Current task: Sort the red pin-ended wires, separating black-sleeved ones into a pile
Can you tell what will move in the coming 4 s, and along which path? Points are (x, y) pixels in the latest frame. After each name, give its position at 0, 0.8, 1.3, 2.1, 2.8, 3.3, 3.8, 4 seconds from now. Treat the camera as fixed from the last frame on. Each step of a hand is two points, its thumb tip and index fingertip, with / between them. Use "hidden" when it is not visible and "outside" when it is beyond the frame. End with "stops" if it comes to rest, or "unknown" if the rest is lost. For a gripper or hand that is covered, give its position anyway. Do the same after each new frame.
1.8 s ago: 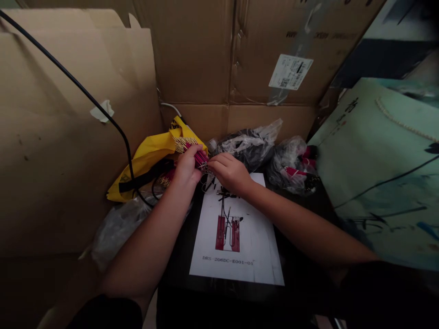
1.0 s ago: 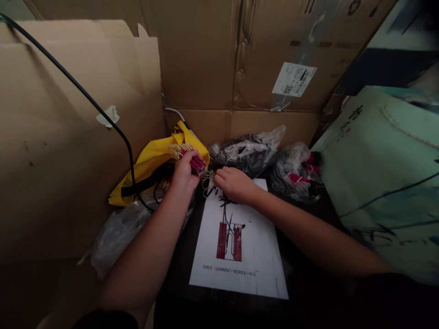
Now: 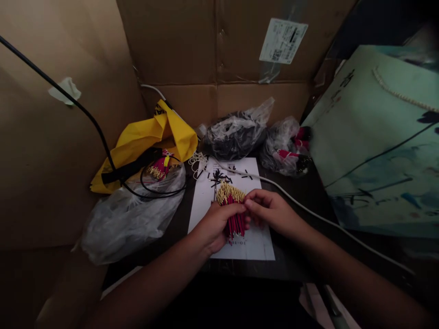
large bundle of red pin-ended wires: (233, 210) (225, 212) (203, 210) (185, 213) stops
small bunch of red wires: hidden hidden (224, 200) (225, 199) (231, 213) stops
black-sleeved wire: hidden hidden hidden hidden hidden (203, 206) (254, 223) (253, 217)
left hand: (247, 206)/(249, 205) (238, 206)/(239, 203) (216, 205)/(216, 200) (200, 207)/(199, 206) (199, 209)/(197, 205) (193, 209)/(194, 206) stops
right hand: (245, 202)/(245, 206) (236, 198)/(242, 205) (229, 190)/(236, 198) (224, 207)/(234, 206) (220, 201)/(220, 202) (215, 202)/(215, 201) (262, 219)/(259, 220) (264, 213)/(257, 214)

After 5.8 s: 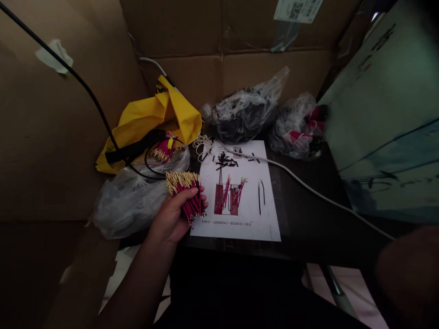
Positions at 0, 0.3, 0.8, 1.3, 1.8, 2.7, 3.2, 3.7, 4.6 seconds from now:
large bundle of red pin-ended wires: (187, 195) (188, 195) (198, 190) (208, 187) (211, 184) (212, 182) (211, 181) (213, 182) (214, 183)
left hand: (198, 190)/(199, 186) (199, 190)/(200, 186) (210, 187)/(211, 185) (220, 186)/(221, 180) (224, 181)/(224, 177) (225, 178)/(224, 172) (223, 178)/(223, 174) (223, 180)/(225, 175) (225, 181)/(226, 175)

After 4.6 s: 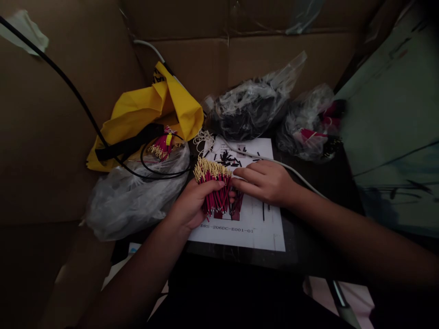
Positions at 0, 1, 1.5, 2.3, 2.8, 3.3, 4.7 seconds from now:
black-sleeved wire: (228, 189) (230, 202) (232, 198) (254, 196) (263, 205) (261, 210) hidden
right hand: (239, 185)/(235, 182) (242, 184)/(237, 183) (248, 184)/(244, 185) (266, 178)/(261, 181) (277, 186)/(266, 186) (245, 185)/(245, 187) (264, 209)/(280, 214)

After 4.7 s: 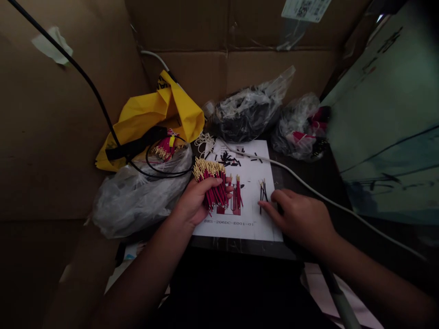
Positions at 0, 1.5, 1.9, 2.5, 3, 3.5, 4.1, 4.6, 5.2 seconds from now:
single red pin-ended wire: hidden (232, 178) (232, 181) (234, 172) (234, 172) (269, 163) (244, 186) hidden hidden
left hand: (223, 181)/(226, 177) (225, 179)/(226, 175) (226, 180)/(228, 174) (230, 187)/(231, 180) (231, 188)/(232, 181) (229, 186)/(230, 181) stops
right hand: (264, 202)/(278, 208) (231, 195)/(232, 205) (233, 194)/(234, 207) (233, 178)/(232, 186) (234, 182)/(234, 186) (270, 174)/(270, 179) (248, 195)/(256, 209) (228, 182)/(229, 186) (227, 181)/(230, 183)

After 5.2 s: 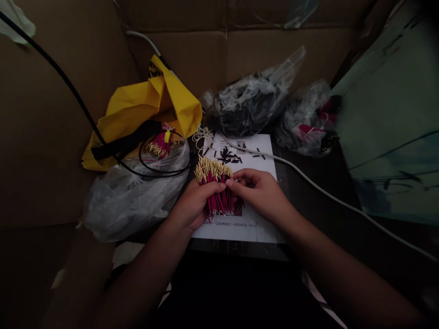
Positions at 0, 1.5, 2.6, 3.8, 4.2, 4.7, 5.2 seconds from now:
few red pin-ended wires: (233, 190) (248, 186) hidden hidden hidden hidden hidden
black-sleeved wire: hidden hidden hidden hidden (236, 186) (239, 186) (245, 194)
right hand: (227, 182)/(229, 183) (248, 172)/(253, 179) (230, 181)/(232, 183) (232, 177)/(237, 184) (235, 174)/(238, 183) (234, 174)/(238, 182) (242, 182)/(248, 188)

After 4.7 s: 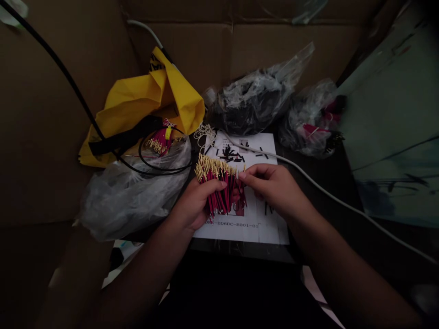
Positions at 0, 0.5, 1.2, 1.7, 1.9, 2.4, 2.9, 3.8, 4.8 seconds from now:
black-sleeved wire: (244, 186) (248, 194) (244, 208) (280, 219) (283, 218) (277, 205) stops
black-sleeved wire: hidden hidden hidden hidden hidden hidden (232, 192) (229, 193) (233, 175)
right hand: (238, 173)/(241, 182) (244, 181)/(250, 188) (238, 189)/(241, 202) (269, 201)/(274, 210) (277, 199)/(281, 209) (261, 175)/(262, 180) (231, 175)/(235, 181) (228, 180)/(228, 183) (229, 159)/(234, 162)

